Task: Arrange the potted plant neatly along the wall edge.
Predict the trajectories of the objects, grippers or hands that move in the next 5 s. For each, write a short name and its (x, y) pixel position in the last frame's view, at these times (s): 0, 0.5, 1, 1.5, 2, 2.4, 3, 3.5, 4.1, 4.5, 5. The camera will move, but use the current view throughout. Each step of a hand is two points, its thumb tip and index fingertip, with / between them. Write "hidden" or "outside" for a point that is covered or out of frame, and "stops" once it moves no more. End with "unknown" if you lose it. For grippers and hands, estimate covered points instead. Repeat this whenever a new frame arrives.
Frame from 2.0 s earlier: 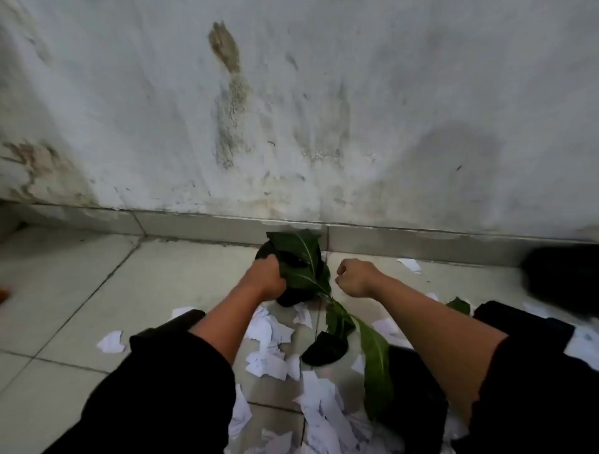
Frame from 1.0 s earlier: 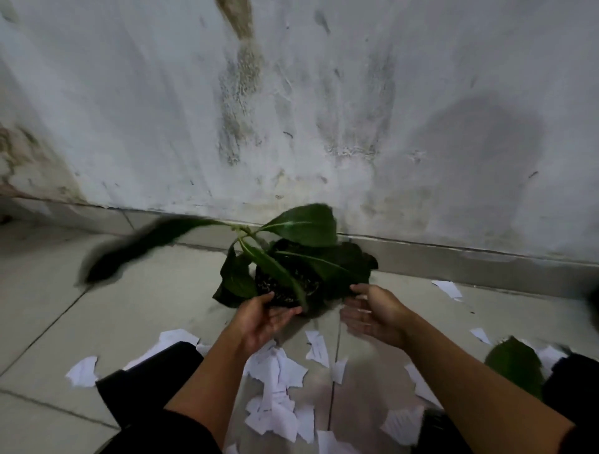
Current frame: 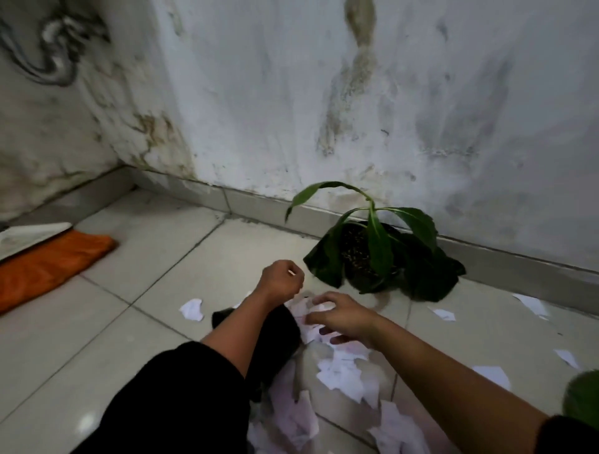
potted plant with pointed dark leaves: (267, 342) (254, 340) (305, 256) (277, 239) (289, 235) (297, 232) (296, 229) (292, 234) stops
small potted plant with curled leaves: outside outside outside outside outside outside outside outside outside (514, 348) (515, 274)
left hand: (301, 273)/(304, 279) (243, 280)/(234, 292) (256, 289)/(270, 295) (263, 254)/(267, 256) (284, 244)/(271, 247) (298, 242)/(287, 243) (306, 248)/(320, 259) (461, 362)/(444, 366) outside/(543, 401) (546, 324)/(517, 340) (509, 266)/(513, 283)
right hand: (302, 318)/(311, 306) (257, 327)/(285, 302) (326, 254)/(326, 268) (302, 246)/(308, 247) (310, 244)/(315, 246) (309, 215)/(316, 207) (336, 260)/(330, 254) (466, 360)/(463, 355) (595, 435)/(583, 432) outside outside/(568, 321)

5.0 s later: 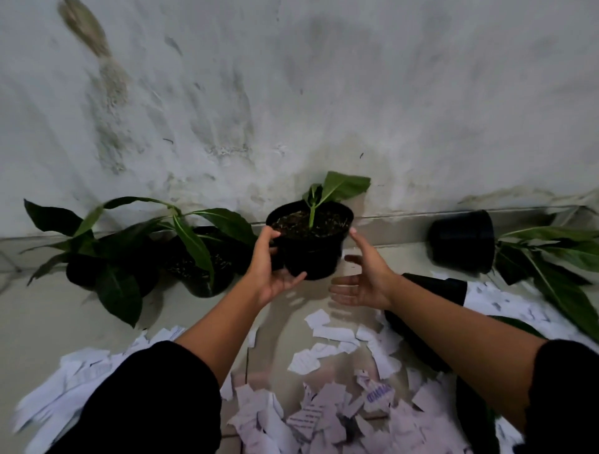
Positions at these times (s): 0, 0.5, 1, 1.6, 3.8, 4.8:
small potted plant with curled leaves: (310, 236) (347, 248) (301, 250) (296, 250) stops
potted plant with broad drooping leaf: (426, 314) (426, 314) (426, 314) (426, 314) (352, 237) (369, 251)
left hand: (284, 232)/(294, 244) (294, 291)/(286, 280) (263, 330)/(252, 340) (299, 307)/(293, 297) (335, 229)/(339, 232) (355, 260)/(362, 268)
right hand: (348, 229)/(335, 257) (370, 254)/(354, 261) (308, 263)/(302, 266) (343, 279)/(343, 283) (357, 290)/(354, 272) (429, 314)/(432, 308)

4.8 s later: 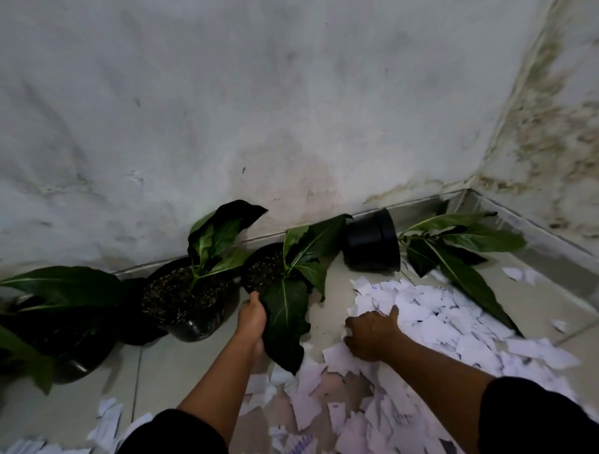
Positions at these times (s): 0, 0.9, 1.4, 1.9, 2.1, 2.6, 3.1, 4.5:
potted plant with broad drooping leaf: (279, 273) (264, 272) stops
tall potted plant with large leaves: (373, 242) (373, 242) (373, 242) (370, 248) (364, 258) (343, 258) (341, 261) (330, 256)
left hand: (258, 291)/(271, 296) (322, 257)/(307, 253) (353, 282)/(345, 271) (362, 287)/(348, 277) (371, 262)/(334, 253) (341, 260)/(340, 266) (348, 272)/(359, 273) (372, 342)/(361, 354)
right hand: (346, 332)/(351, 323) (370, 291)/(379, 296) (406, 261)/(380, 276) (389, 270)/(372, 272) (380, 285)/(375, 282) (370, 257)/(374, 262) (349, 253)/(355, 252) (353, 320)/(360, 315)

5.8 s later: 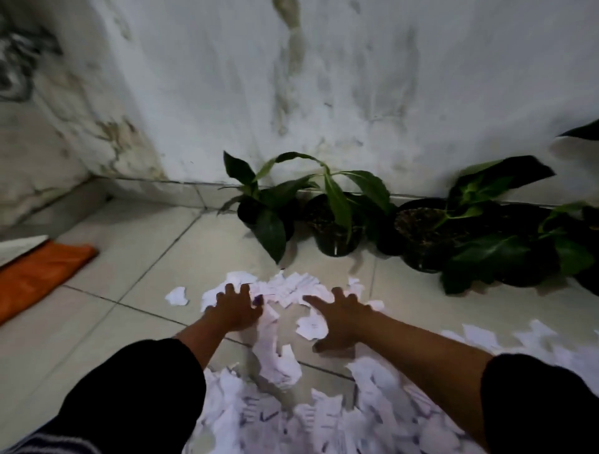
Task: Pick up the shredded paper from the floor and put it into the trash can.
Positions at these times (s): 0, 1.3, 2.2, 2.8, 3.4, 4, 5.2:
bunch of torn white paper: (281, 295) (320, 307) (361, 393) outside hidden hidden hidden
left hand: (260, 305)/(243, 285) (319, 307)/(318, 293) (365, 406)/(377, 365) (585, 352)/outside unknown
right hand: (312, 349)/(303, 293) (301, 323)/(319, 281) (370, 453)/(371, 359) outside unknown

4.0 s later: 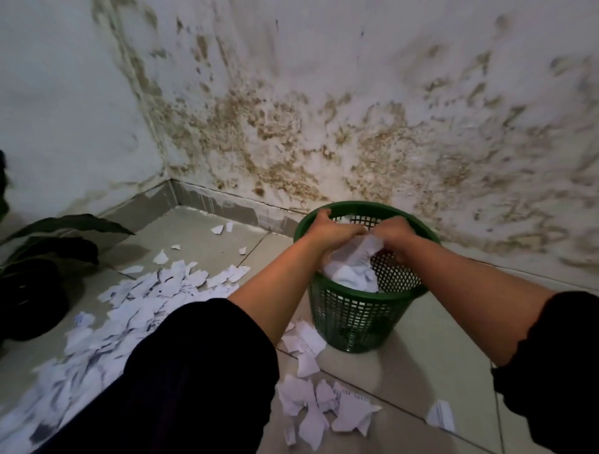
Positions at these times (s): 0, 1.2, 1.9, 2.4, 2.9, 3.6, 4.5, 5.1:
left hand: (369, 226)/(330, 211) (335, 331)/(329, 313) (243, 418)/(232, 391) outside unknown
right hand: (368, 235)/(370, 236) (346, 331)/(334, 307) (234, 425)/(237, 366) outside unknown

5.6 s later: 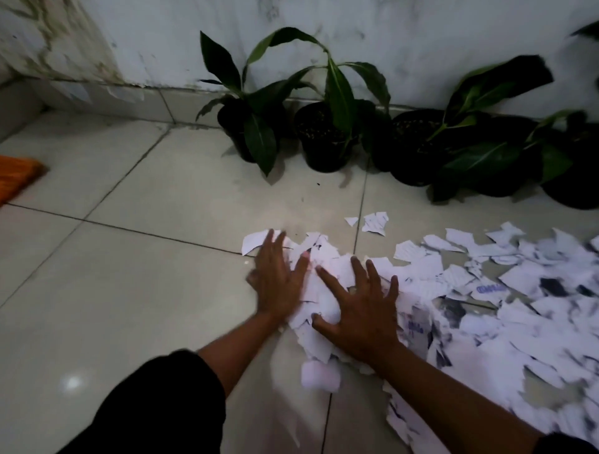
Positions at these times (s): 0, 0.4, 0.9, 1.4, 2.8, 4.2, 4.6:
bunch of torn white paper: (316, 286) (334, 288) (351, 300) (361, 318) hidden hidden hidden
left hand: (303, 250)/(279, 228) (329, 251)/(314, 230) (354, 305)/(347, 242) (345, 323)/(356, 293) unknown
right hand: (312, 314)/(324, 272) (346, 239)/(364, 216) (358, 285)/(371, 240) (392, 370)/(370, 299) unknown

